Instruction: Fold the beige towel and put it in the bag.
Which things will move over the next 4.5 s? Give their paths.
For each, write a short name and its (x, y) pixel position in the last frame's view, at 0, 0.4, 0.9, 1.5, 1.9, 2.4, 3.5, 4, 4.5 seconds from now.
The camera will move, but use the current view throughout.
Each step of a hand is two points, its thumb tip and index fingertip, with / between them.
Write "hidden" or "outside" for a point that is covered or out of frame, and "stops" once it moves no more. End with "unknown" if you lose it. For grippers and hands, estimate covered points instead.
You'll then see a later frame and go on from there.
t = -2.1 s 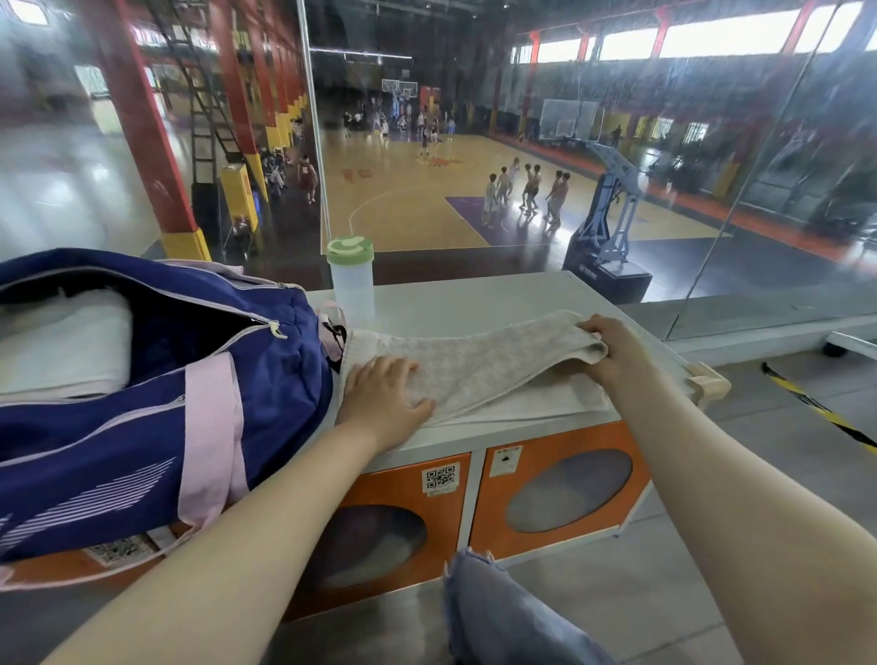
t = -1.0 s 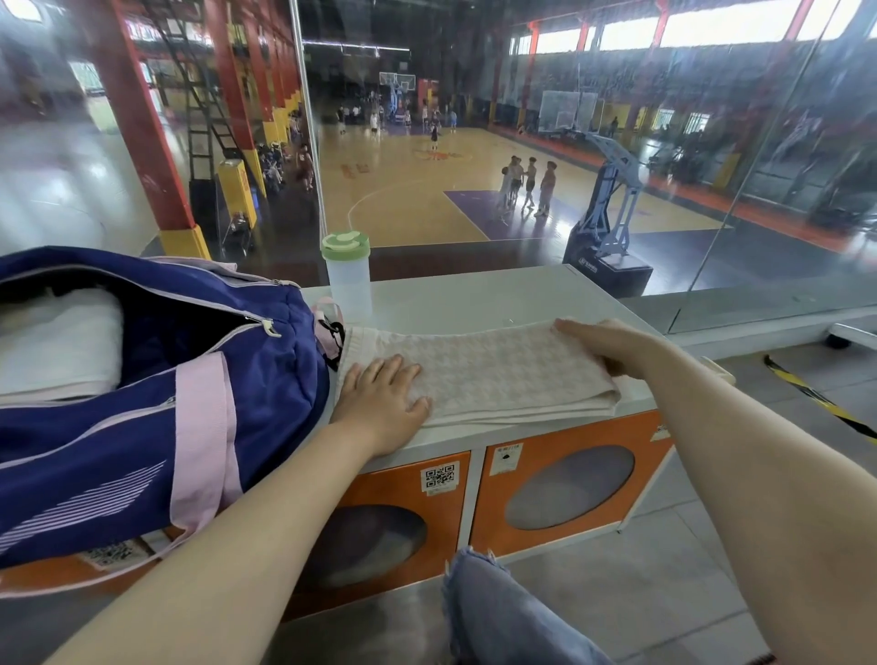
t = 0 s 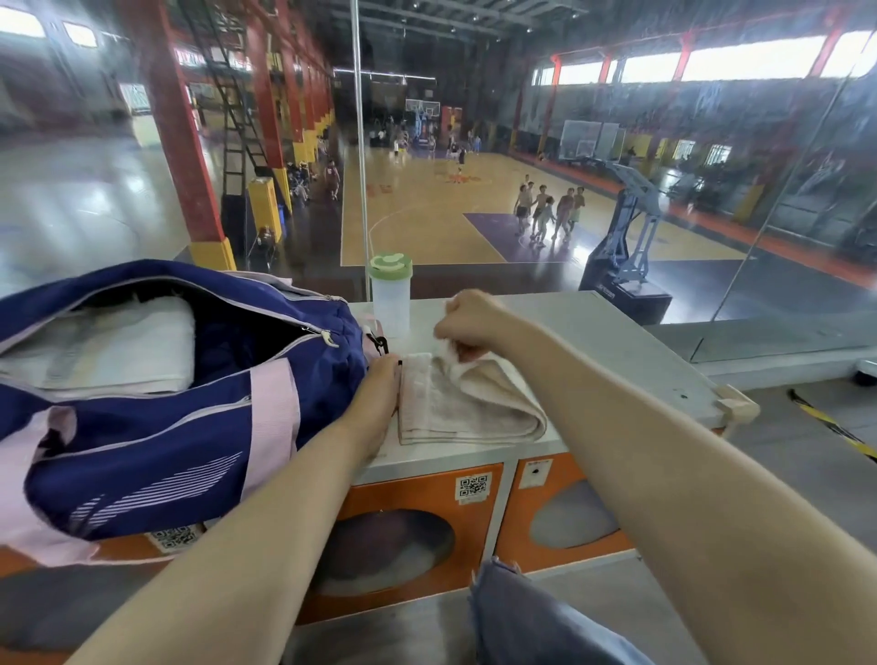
beige houndstooth towel: (469, 400) (451, 389) (461, 385) (452, 372) (385, 328) (176, 362) (143, 385) (187, 375) (165, 346)
navy duffel bag with pink straps: (171, 409) (171, 409) (171, 409) (171, 409) (171, 409) (171, 409) (204, 433) (215, 412) (190, 401)
left hand: (404, 367)/(419, 376) (395, 365)/(416, 369) (440, 384)/(417, 359) (405, 413)/(408, 357) (356, 311)/(388, 335) (160, 340)/(152, 328) (161, 265)/(171, 258) (168, 263)/(177, 227) (165, 299)/(178, 268)
right hand: (446, 334)/(449, 337) (402, 368)/(397, 380) (485, 366)/(516, 370) (470, 352)/(475, 334) (430, 297)/(422, 288) (243, 335)/(286, 294) (201, 326)/(198, 317) (221, 342)/(219, 306) (207, 304)/(219, 278)

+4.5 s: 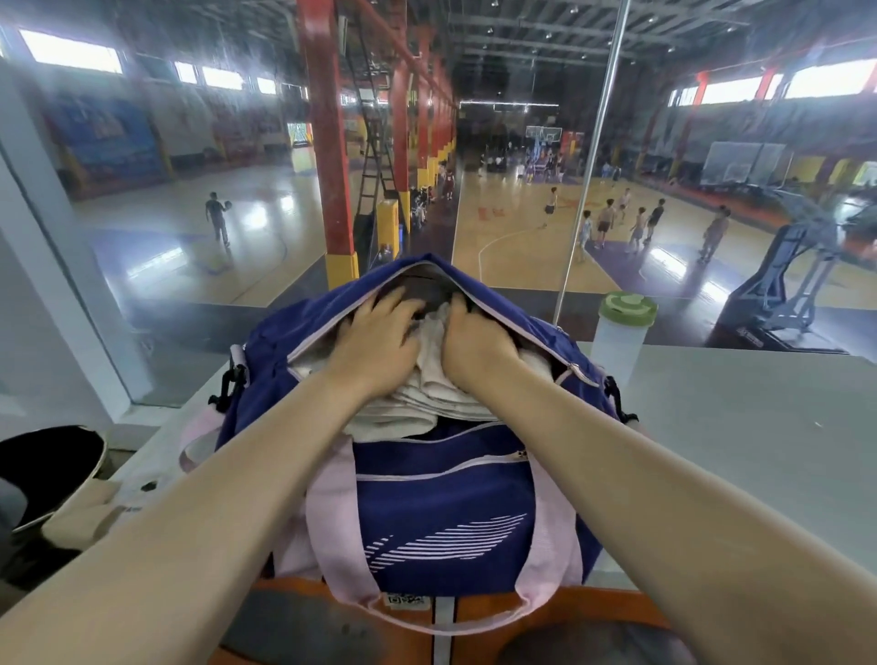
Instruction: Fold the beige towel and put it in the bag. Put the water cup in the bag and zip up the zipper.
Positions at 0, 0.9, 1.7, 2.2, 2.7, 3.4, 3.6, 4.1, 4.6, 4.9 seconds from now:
beige houndstooth towel: (429, 384) (438, 378) (472, 390) (492, 376) (504, 393) stops
navy duffel bag with pink straps: (418, 439) (420, 449) (420, 449) (420, 449) (427, 472) (456, 483) (469, 478) (449, 465) (441, 461) (441, 463)
translucent water cup with green lid: (621, 337) (621, 337) (621, 337) (621, 337) (621, 337) (621, 337) (621, 337) (617, 335) (608, 331) (613, 318)
left hand: (412, 327)/(421, 294) (414, 368)/(401, 324) (474, 359)/(458, 331) (490, 389)/(475, 358) (473, 416)/(470, 372) (459, 455)/(431, 463) (440, 406)/(435, 409) (436, 352)/(459, 303) (396, 346)/(395, 306) (377, 351)/(393, 345)
right hand: (442, 335)/(450, 307) (491, 395)/(443, 355) (476, 357)/(496, 347) (527, 391)/(511, 365) (561, 417)/(564, 383) (570, 430)/(576, 444) (595, 388)/(584, 405) (631, 300)/(633, 291) (604, 321)/(637, 294) (611, 308)/(654, 280)

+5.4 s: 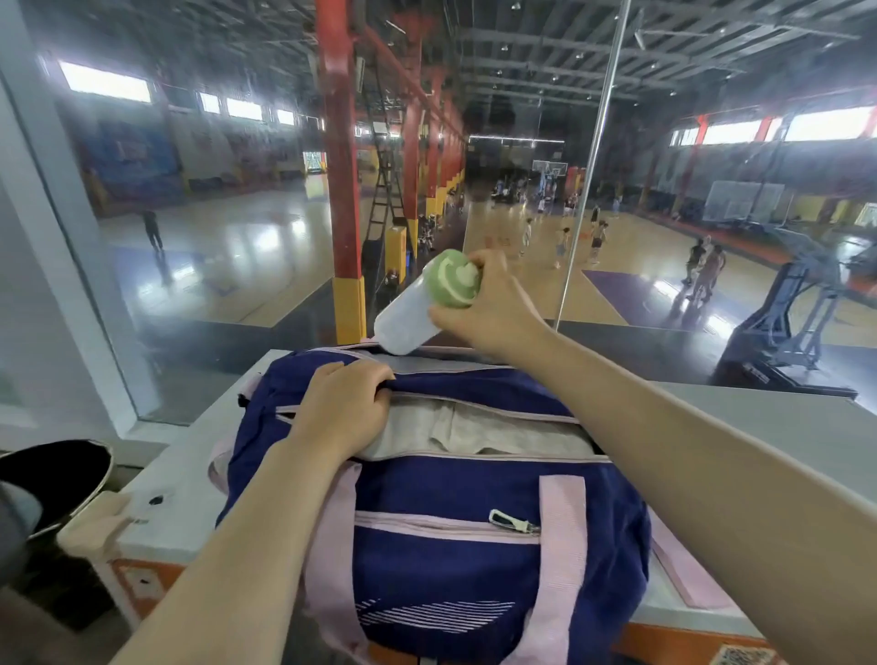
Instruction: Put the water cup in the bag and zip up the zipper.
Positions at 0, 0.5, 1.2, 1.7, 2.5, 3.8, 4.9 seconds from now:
navy duffel bag with pink straps: (438, 500) (437, 497) (438, 495) (439, 495) (430, 498) (415, 473) (427, 477)
translucent water cup with green lid: (425, 304) (434, 334) (437, 332) (403, 331) (395, 352) (378, 335) (400, 340)
left hand: (379, 386)/(392, 388) (367, 337)/(381, 342) (367, 348)/(389, 366) (378, 371)/(393, 345) (352, 340)/(378, 331) (371, 318)/(394, 313) (376, 365)/(370, 366)
right hand: (437, 311)/(465, 266) (442, 349)/(444, 286) (443, 346)/(457, 290) (410, 349)/(413, 289) (394, 377)/(380, 321) (379, 352)/(395, 333) (414, 366)/(433, 364)

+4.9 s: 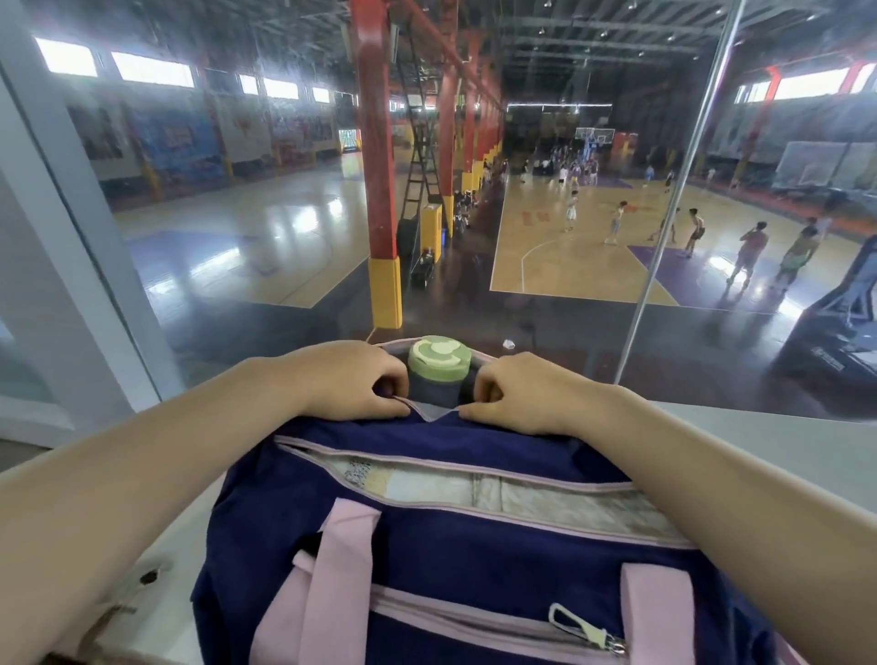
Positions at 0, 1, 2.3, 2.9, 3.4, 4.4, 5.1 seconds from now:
navy duffel bag with pink straps: (473, 548) (472, 534) (462, 535) (421, 523) (414, 526) (447, 515) (447, 517)
translucent water cup with green lid: (438, 373) (445, 354) (425, 356) hidden hidden (443, 351) (443, 351)
left hand: (409, 408)/(401, 407) (415, 344)/(418, 352) (415, 322)/(421, 333) (322, 364)/(343, 379) (324, 381)/(340, 364) (678, 430)/(674, 435) (677, 422)/(662, 442)
right hand: (457, 410)/(480, 403) (432, 362)/(433, 341) (417, 365)/(439, 365) (348, 340)/(360, 356) (348, 362)/(334, 357) (698, 462)/(682, 478) (691, 459)/(664, 443)

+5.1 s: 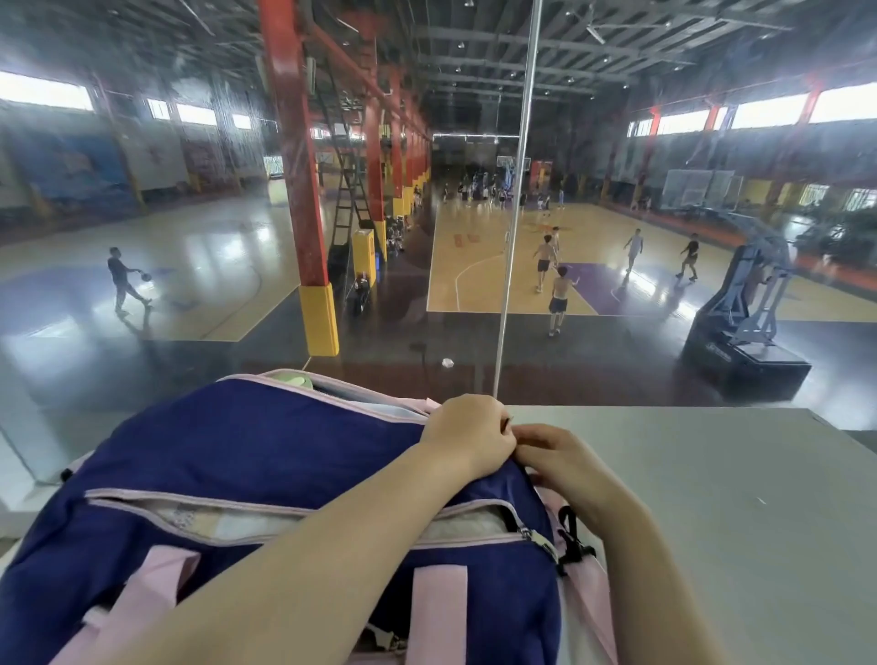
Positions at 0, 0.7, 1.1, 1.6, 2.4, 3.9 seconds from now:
navy duffel bag with pink straps: (295, 542) (351, 557) (330, 565) (321, 559) (316, 595) (297, 575)
left hand: (505, 425)/(489, 444) (332, 348)/(325, 371) (291, 347)/(298, 369) (178, 362)/(183, 384) (307, 418)/(325, 403) (486, 464)/(446, 371)
right hand: (517, 456)/(496, 444) (504, 419)/(494, 418) (364, 394)/(364, 397) (384, 390)/(387, 397) (414, 515)/(421, 436) (488, 457)/(509, 471)

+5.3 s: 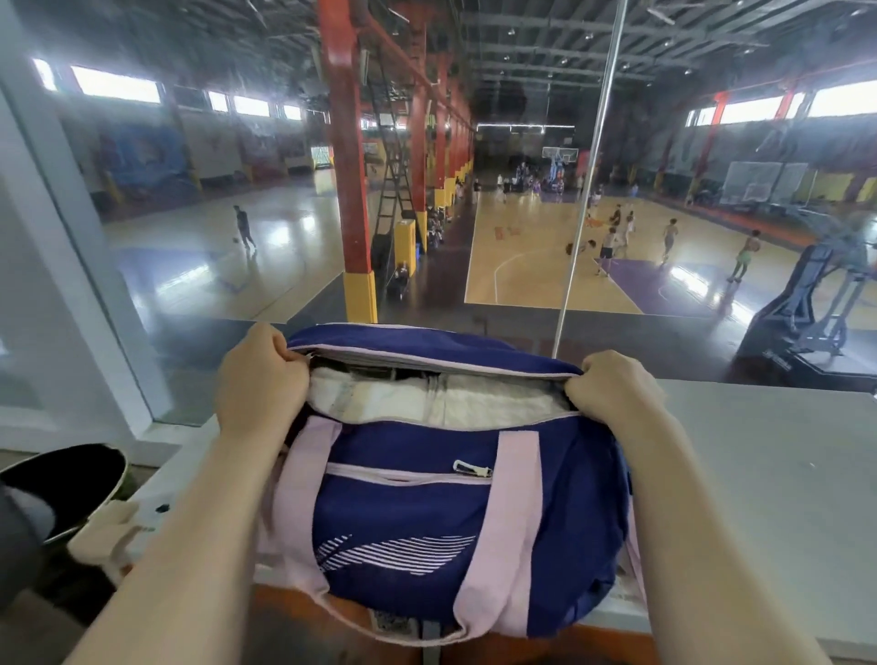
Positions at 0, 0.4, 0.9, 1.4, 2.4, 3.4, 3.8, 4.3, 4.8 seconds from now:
navy duffel bag with pink straps: (438, 466) (440, 470) (417, 472) (432, 476) (408, 468) (416, 462) (420, 471) (432, 472) (428, 473)
left hand: (285, 360)/(283, 358) (267, 379)/(264, 375) (265, 379)/(264, 374) (254, 403)/(266, 376) (612, 435)/(621, 430) (461, 363)/(467, 358) (361, 365)/(365, 362) (323, 364)/(327, 365) (233, 368)/(240, 363)
right hand: (581, 386)/(577, 389) (579, 391)/(573, 395) (473, 370)/(474, 336) (328, 411)/(319, 404) (633, 431)/(624, 439) (597, 416)/(605, 428) (444, 395)/(442, 366) (408, 386)/(410, 380) (421, 394)/(422, 394)

